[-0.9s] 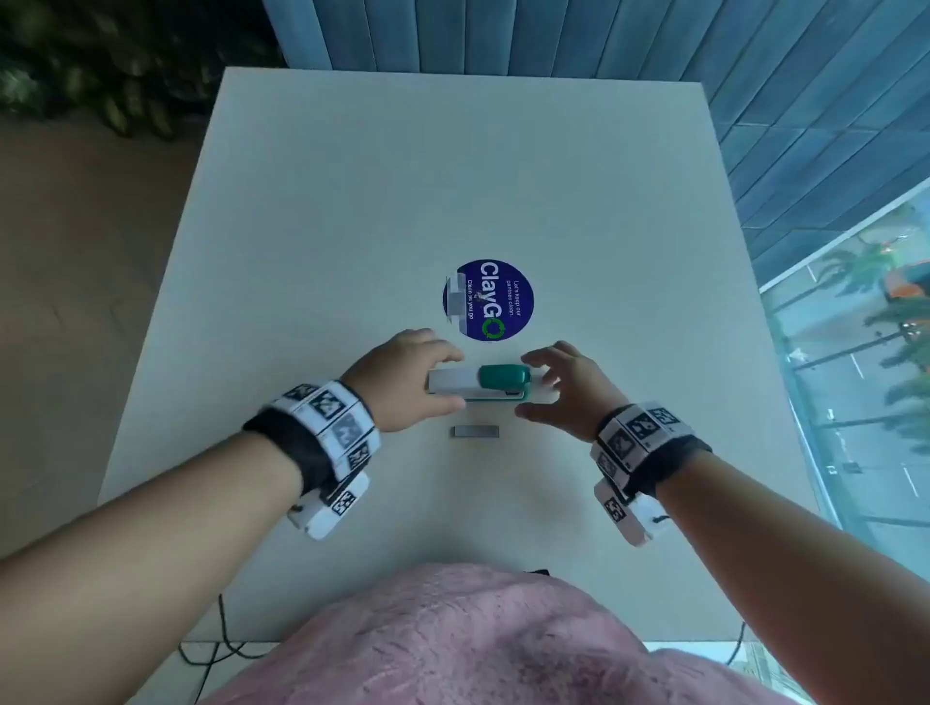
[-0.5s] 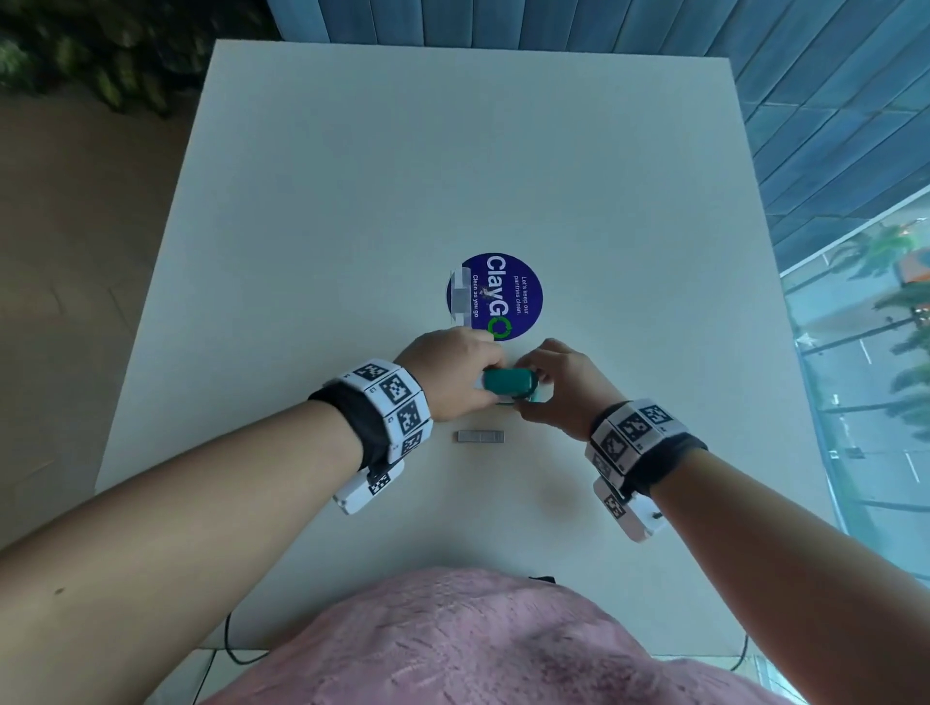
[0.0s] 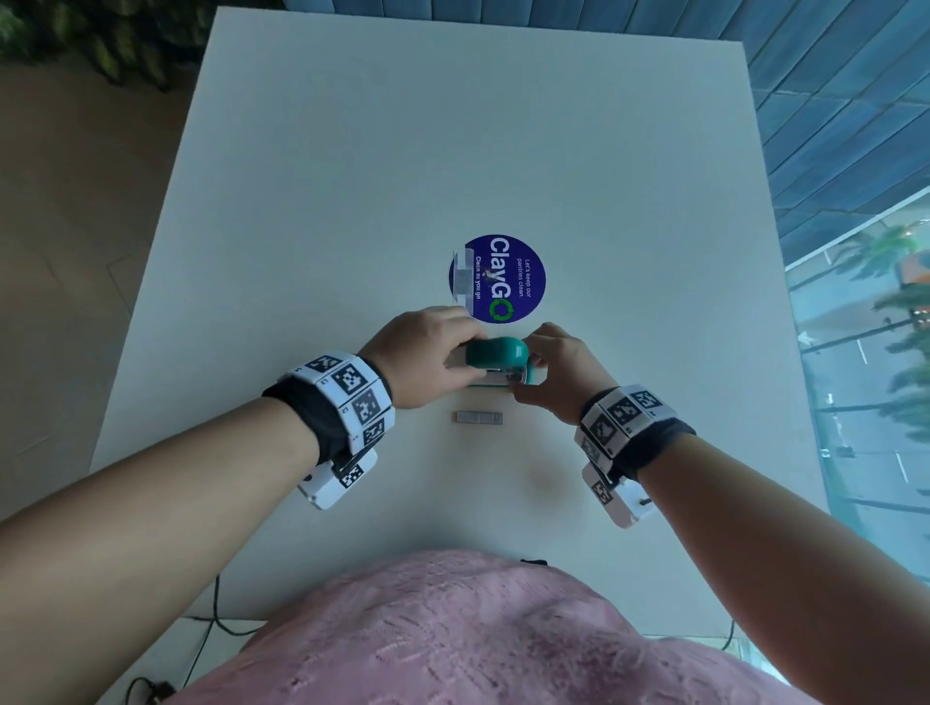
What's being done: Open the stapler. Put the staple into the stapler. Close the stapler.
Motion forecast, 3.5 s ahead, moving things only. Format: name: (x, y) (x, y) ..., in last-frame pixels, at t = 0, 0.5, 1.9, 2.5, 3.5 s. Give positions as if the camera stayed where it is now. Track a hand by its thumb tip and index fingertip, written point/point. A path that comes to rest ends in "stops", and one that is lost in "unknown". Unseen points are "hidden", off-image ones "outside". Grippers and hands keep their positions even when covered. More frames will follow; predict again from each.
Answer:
white and teal stapler: (487, 365) (461, 366) (461, 365) (462, 366) (486, 363)
left hand: (484, 374)/(485, 347) (376, 365)/(374, 344) (372, 380)/(372, 359) (370, 381)/(372, 358) (459, 362)/(459, 324)
right hand: (512, 387)/(508, 361) (516, 387)/(513, 357) (506, 365)/(505, 364) (508, 384)/(508, 338) (528, 386)/(529, 356)

